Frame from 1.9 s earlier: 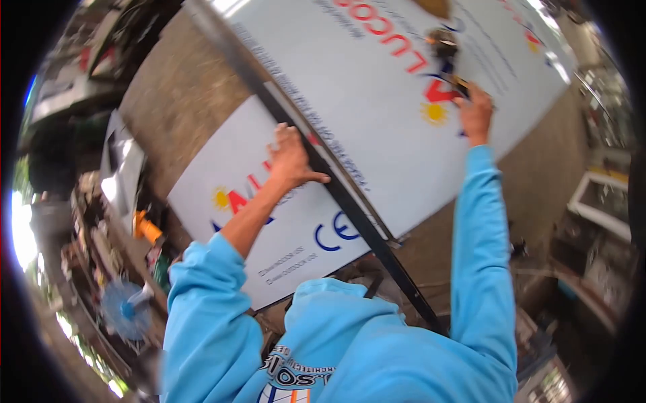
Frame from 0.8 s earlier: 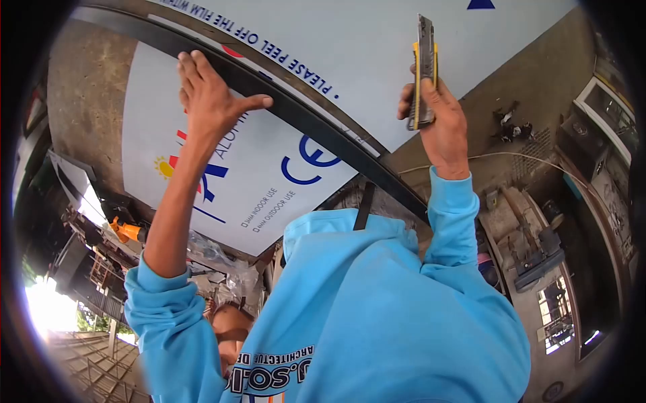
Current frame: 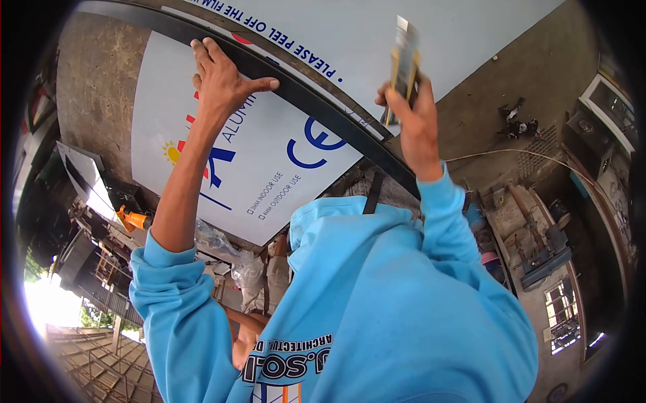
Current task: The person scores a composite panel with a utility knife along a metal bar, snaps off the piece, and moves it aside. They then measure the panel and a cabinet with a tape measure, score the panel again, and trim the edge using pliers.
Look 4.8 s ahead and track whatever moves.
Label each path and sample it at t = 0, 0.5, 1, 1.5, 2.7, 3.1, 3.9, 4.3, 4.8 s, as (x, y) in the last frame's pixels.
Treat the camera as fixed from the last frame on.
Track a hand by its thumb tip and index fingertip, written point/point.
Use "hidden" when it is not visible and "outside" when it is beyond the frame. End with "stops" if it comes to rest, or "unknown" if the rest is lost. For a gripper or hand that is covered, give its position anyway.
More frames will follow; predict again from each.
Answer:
yellow utility knife: (403, 73) (334, 171) (343, 192) (344, 190) (165, 11) (166, 12) (183, 27) (324, 103) (400, 162)
left hand: (274, 82)/(211, 40) (275, 83)/(213, 40) (274, 83)/(212, 41) (273, 84)/(211, 41) (275, 89)/(203, 44) (274, 89)/(202, 43) (273, 87)/(205, 38) (272, 89)/(199, 46) (276, 89)/(201, 45)
right hand: (387, 91)/(392, 68) (343, 184)/(338, 163) (359, 189)/(351, 177) (359, 192)/(350, 178) (172, 15)/outside (172, 18)/(171, 2) (194, 41)/(200, 26) (344, 122)/(331, 95) (410, 184)/(404, 159)

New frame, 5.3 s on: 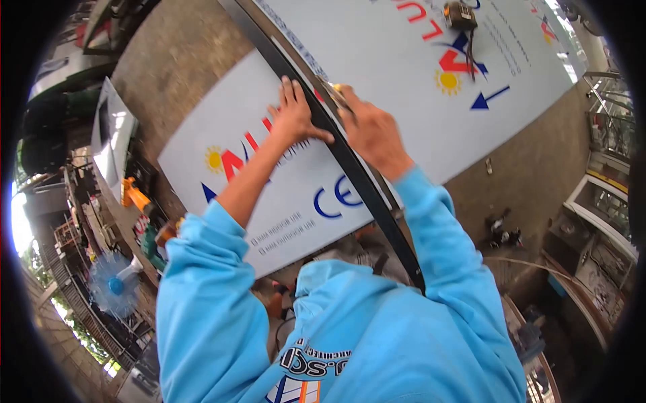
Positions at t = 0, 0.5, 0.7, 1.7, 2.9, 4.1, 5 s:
yellow utility knife: (340, 96) (282, 44) (280, 43) (404, 224) (283, 43) (405, 219) (297, 49)
right hand: (348, 115)/(349, 91) (290, 51)/(289, 42) (284, 54)/(286, 43) (410, 250)/(411, 224) (289, 52)/(289, 40) (412, 247)/(411, 220) (304, 65)/(306, 48)

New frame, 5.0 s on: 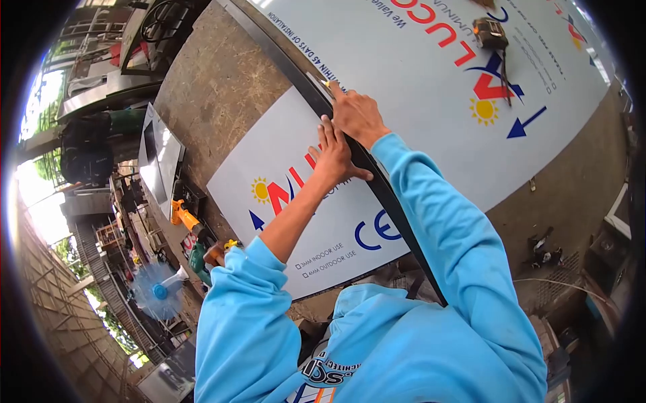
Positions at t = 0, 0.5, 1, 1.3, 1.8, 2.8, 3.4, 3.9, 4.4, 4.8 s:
yellow utility knife: (331, 90) (313, 82) (407, 210) (437, 259) (457, 271) (474, 81) hidden hidden hidden hidden
long black metal bar: (365, 166) (365, 166) (365, 166) (365, 166) (375, 167) (433, 71) (485, 372) stops
small white composite panel: (306, 196) (306, 196) (306, 196) (306, 196) (306, 196) (306, 196) (306, 200) (340, 209) (355, 220) (354, 233)
red-handled pliers: hidden hidden hidden hidden hidden hidden hidden hidden (219, 264) (223, 327)
right hand: (339, 106)/(340, 87) (322, 94)/(321, 83) (412, 230)/(411, 208) (438, 281)/(444, 259) (448, 284)/(462, 276) (478, 97)/(479, 68) (379, 189)/(391, 162) (446, 221)/(436, 211) (388, 289)/(389, 281) (329, 343)/(336, 324)

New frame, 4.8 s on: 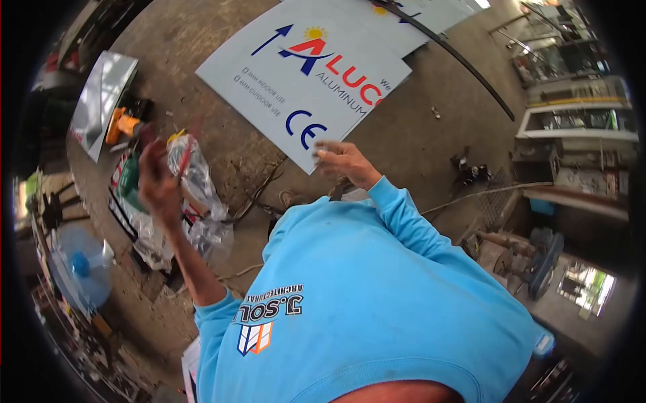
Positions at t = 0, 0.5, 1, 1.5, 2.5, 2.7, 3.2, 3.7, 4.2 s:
small white composite panel: (308, 76) (308, 76) (310, 89) (311, 88) stops
red-handled pliers: (174, 161) (394, 164) (350, 189) (328, 191) (343, 178) (344, 178) (339, 176) (351, 165) (350, 158)
left hand: (165, 158)/(157, 143) (398, 171)/(414, 156) (294, 153)/(298, 164) (296, 150)/(305, 157) (301, 152)/(304, 159) (308, 152)/(303, 157) (322, 165)/(300, 157) (325, 160)/(304, 155) (323, 156)/(303, 153)
right hand: (325, 149)/(321, 141) (391, 133)/(378, 151) (349, 198)/(355, 196) (328, 203)/(336, 207) (343, 187)/(346, 188) (344, 187)/(352, 191) (339, 187)/(341, 183) (350, 175)/(350, 172) (352, 166)/(351, 163)

